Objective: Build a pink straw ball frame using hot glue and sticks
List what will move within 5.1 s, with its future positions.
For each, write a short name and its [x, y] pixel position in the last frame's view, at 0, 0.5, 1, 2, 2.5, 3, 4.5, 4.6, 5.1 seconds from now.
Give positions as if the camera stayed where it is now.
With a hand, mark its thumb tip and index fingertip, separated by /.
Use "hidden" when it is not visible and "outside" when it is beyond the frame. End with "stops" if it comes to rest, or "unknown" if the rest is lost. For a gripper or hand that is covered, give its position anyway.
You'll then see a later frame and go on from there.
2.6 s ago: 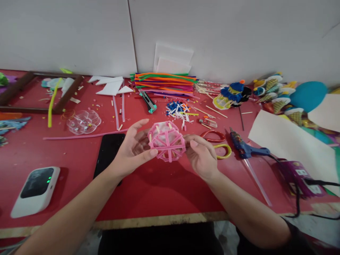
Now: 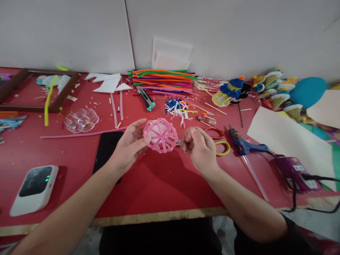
pink pipe cleaner and stick frame: [160, 136] [163, 139] [163, 142] [152, 138] [151, 136] [155, 139] [155, 142] [151, 140] [151, 137]
scissors with red and yellow handles: [216, 142] [216, 142] [216, 142] [216, 142] [199, 146] [205, 149] [201, 145] [204, 142] [200, 154]
left hand: [152, 137]/[147, 122] [152, 137]/[151, 128] [153, 138]/[153, 128] [151, 136]/[150, 126] [151, 139]/[146, 121] [161, 150]/[151, 124] [159, 146]/[150, 125] [153, 139]/[147, 124] [142, 125]/[148, 130]
right hand: [189, 128]/[189, 142] [188, 125]/[188, 140] [177, 139]/[170, 139] [192, 141]/[187, 134] [214, 150]/[209, 148] [200, 155]/[213, 153] [196, 152]/[210, 153] [197, 150]/[213, 153] [190, 163]/[207, 165]

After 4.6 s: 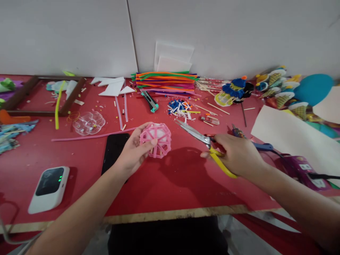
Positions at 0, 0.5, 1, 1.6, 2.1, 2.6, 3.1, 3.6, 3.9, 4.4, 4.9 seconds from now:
pink pipe cleaner and stick frame: [156, 140] [156, 137] [155, 136] [163, 147] [166, 148] [165, 147] [163, 144] [157, 135] [161, 140] [168, 146] [169, 146]
scissors with red and yellow handles: [208, 142] [205, 154] [204, 156] [207, 155] [207, 157] [206, 155] [208, 145] [201, 143] [219, 152] stops
left hand: [159, 140]/[152, 125] [147, 127]/[153, 131] [154, 133]/[151, 132] [168, 155]/[149, 123] [170, 159]/[150, 124] [170, 159]/[151, 125] [164, 147]/[152, 126] [157, 138]/[151, 134] [152, 129]/[154, 131] [163, 138]/[158, 131] [158, 136]/[158, 140]
right hand: [202, 150]/[218, 152] [195, 162]/[212, 165] [194, 164]/[210, 165] [199, 166]/[210, 161] [200, 168]/[213, 163] [200, 163]/[217, 164] [201, 153]/[221, 159] [206, 153]/[213, 152] [190, 140]/[186, 139] [180, 140]/[179, 146] [181, 135]/[182, 143]

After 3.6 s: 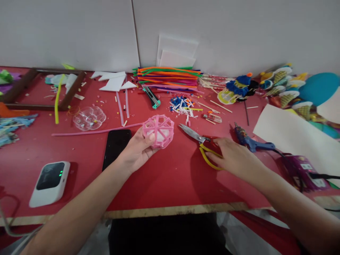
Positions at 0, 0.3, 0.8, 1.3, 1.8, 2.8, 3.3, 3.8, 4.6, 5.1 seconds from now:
pink pipe cleaner and stick frame: [158, 132] [162, 137] [169, 143] [170, 143] [170, 143] [171, 141] [169, 136] [167, 144] [163, 147] [163, 143]
scissors with red and yellow handles: [202, 141] [222, 150] [222, 150] [222, 150] [222, 150] [222, 150] [222, 150] [222, 150] [222, 150] [201, 140]
left hand: [158, 134]/[152, 130] [153, 126]/[156, 128] [164, 134]/[160, 127] [159, 133]/[159, 137] [159, 135]/[157, 140] [160, 136]/[158, 140] [169, 150]/[167, 127] [173, 158]/[170, 151] [167, 139]/[162, 134] [172, 151]/[158, 127]
right hand: [207, 151]/[213, 149] [191, 138]/[187, 136] [182, 137]/[180, 143] [183, 132]/[183, 140] [182, 133]/[182, 140] [182, 135]/[182, 141] [183, 145]/[181, 146] [178, 159]/[176, 151] [186, 138]/[184, 128] [198, 135]/[193, 135]

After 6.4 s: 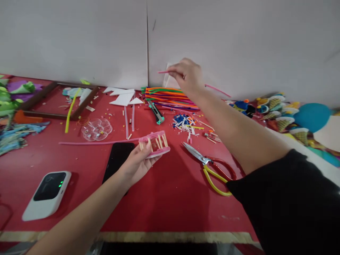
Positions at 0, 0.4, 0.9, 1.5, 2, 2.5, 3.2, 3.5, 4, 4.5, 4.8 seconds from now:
pink pipe cleaner and stick frame: [155, 145] [153, 142] [154, 143] [166, 171] [158, 164] [156, 144] [172, 154] [173, 147] [167, 150] stops
long pink pipe cleaner: [102, 143] [102, 143] [102, 143] [102, 143] [96, 107] [182, 148] [171, 175] stops
pink pipe cleaner: [205, 85] [182, 91] [169, 98] hidden hidden hidden hidden hidden hidden hidden hidden
left hand: [153, 144]/[157, 141] [153, 141]/[151, 143] [154, 143]/[150, 139] [155, 185]/[172, 151] [140, 170]/[164, 144] [154, 141]/[153, 142] [169, 163]/[158, 139] [163, 165]/[157, 131] [164, 166]/[155, 132] [168, 167]/[158, 138] [167, 166]/[159, 142]
right hand: [169, 71]/[163, 73] [187, 91]/[178, 93] [171, 97]/[167, 99] [113, 142]/[115, 144] [129, 118]/[122, 118] [201, 153]/[196, 154] [177, 168]/[178, 157] [179, 155]/[177, 157] [169, 163]/[174, 141] [165, 165]/[168, 148] [165, 166]/[168, 148]

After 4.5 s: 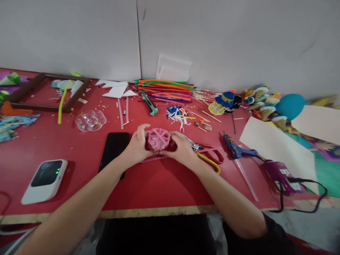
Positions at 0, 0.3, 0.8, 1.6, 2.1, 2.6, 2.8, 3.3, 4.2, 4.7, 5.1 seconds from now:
pink pipe cleaner and stick frame: [158, 140] [159, 140] [158, 141] [161, 131] [158, 136] [160, 137] [162, 139] [159, 144] [149, 130] [160, 138] [167, 145]
long pink pipe cleaner: [165, 157] [165, 157] [165, 157] [165, 157] [165, 157] [165, 157] [165, 157] [165, 157] [184, 152] [217, 158] [216, 157]
left hand: [161, 153]/[151, 128] [160, 153]/[152, 132] [160, 156]/[153, 132] [154, 132]/[158, 130] [148, 147]/[149, 126] [164, 154]/[156, 129] [168, 155]/[158, 124] [168, 164]/[157, 126] [146, 125]/[148, 129] [163, 139]/[157, 136] [168, 151]/[163, 131]
right hand: [159, 152]/[161, 137] [158, 153]/[161, 137] [157, 153]/[160, 137] [172, 140]/[171, 137] [168, 144]/[166, 146] [164, 147]/[168, 134] [166, 149]/[173, 135] [169, 150]/[171, 141] [160, 159]/[159, 164] [180, 147]/[174, 146] [178, 150]/[171, 151]

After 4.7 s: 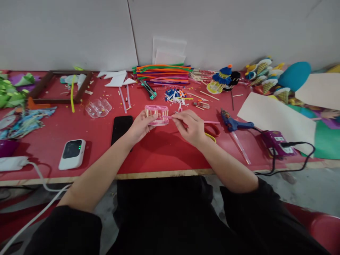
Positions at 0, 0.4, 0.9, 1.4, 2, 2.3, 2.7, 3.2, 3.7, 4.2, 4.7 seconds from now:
pink pipe cleaner and stick frame: [157, 115] [164, 121] [165, 122] [164, 121] [162, 120] [162, 119] [169, 114] [169, 116] [169, 117] [164, 113] [165, 113]
long pink pipe cleaner: [205, 123] [203, 122] [202, 121] [201, 121] [201, 121] [201, 122] [201, 121] [201, 121] [201, 121] [204, 120] [178, 114]
left hand: [160, 115]/[155, 115] [165, 124]/[160, 110] [164, 124]/[162, 109] [162, 125]/[161, 107] [163, 127]/[160, 106] [162, 123]/[157, 106] [164, 121]/[161, 119] [166, 120]/[164, 122] [166, 118]/[163, 120] [161, 115]/[158, 119] [162, 115]/[158, 118]

